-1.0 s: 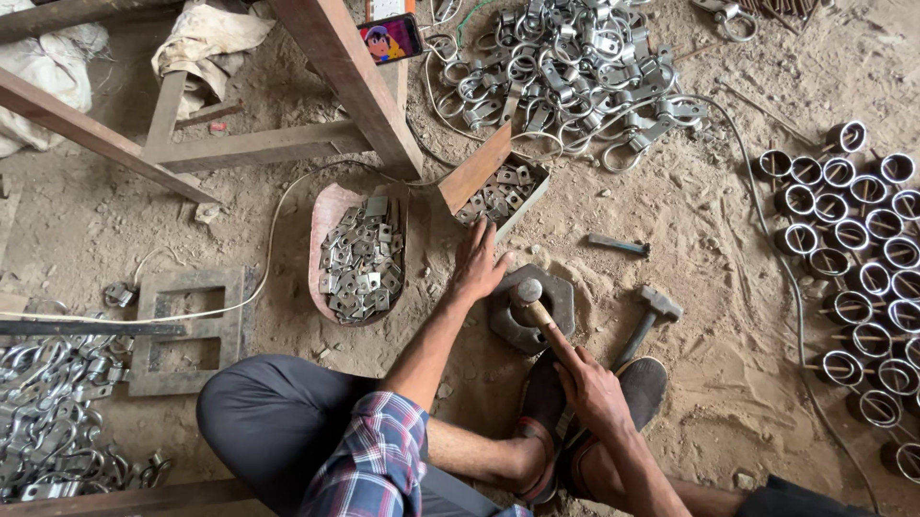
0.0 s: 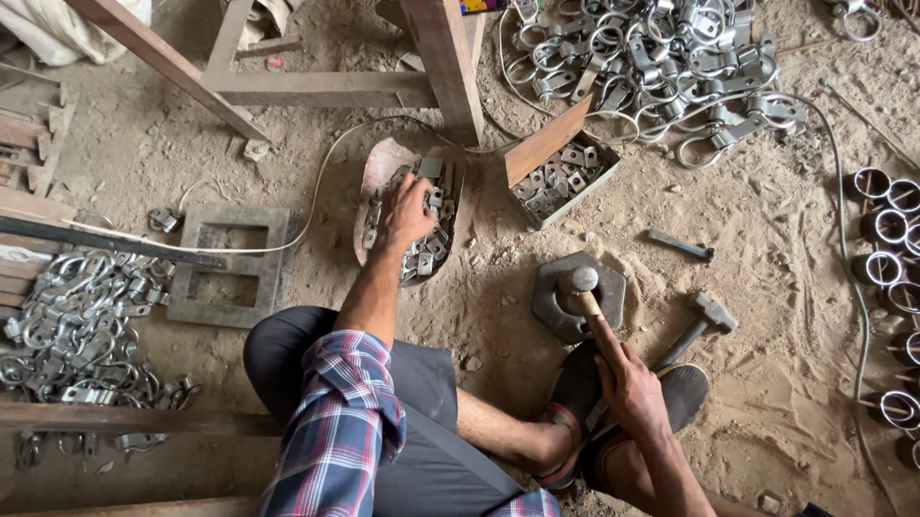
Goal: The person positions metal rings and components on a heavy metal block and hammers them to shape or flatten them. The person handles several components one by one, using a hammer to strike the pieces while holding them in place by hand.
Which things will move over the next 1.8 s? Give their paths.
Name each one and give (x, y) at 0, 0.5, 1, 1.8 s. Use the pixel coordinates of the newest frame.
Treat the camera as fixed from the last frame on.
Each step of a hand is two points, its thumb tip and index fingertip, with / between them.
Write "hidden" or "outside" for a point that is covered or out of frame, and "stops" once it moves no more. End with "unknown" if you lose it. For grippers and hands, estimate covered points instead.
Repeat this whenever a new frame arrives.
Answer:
wooden-handled ball-peen hammer: (595, 313) (592, 312) (598, 314) (613, 336)
left hand: (429, 218)/(426, 193) (418, 214)/(421, 225) (417, 226)/(414, 204) (428, 195)/(426, 187)
right hand: (597, 361)/(602, 316) (596, 360)/(599, 316) (601, 362)/(605, 315) (586, 388)/(576, 342)

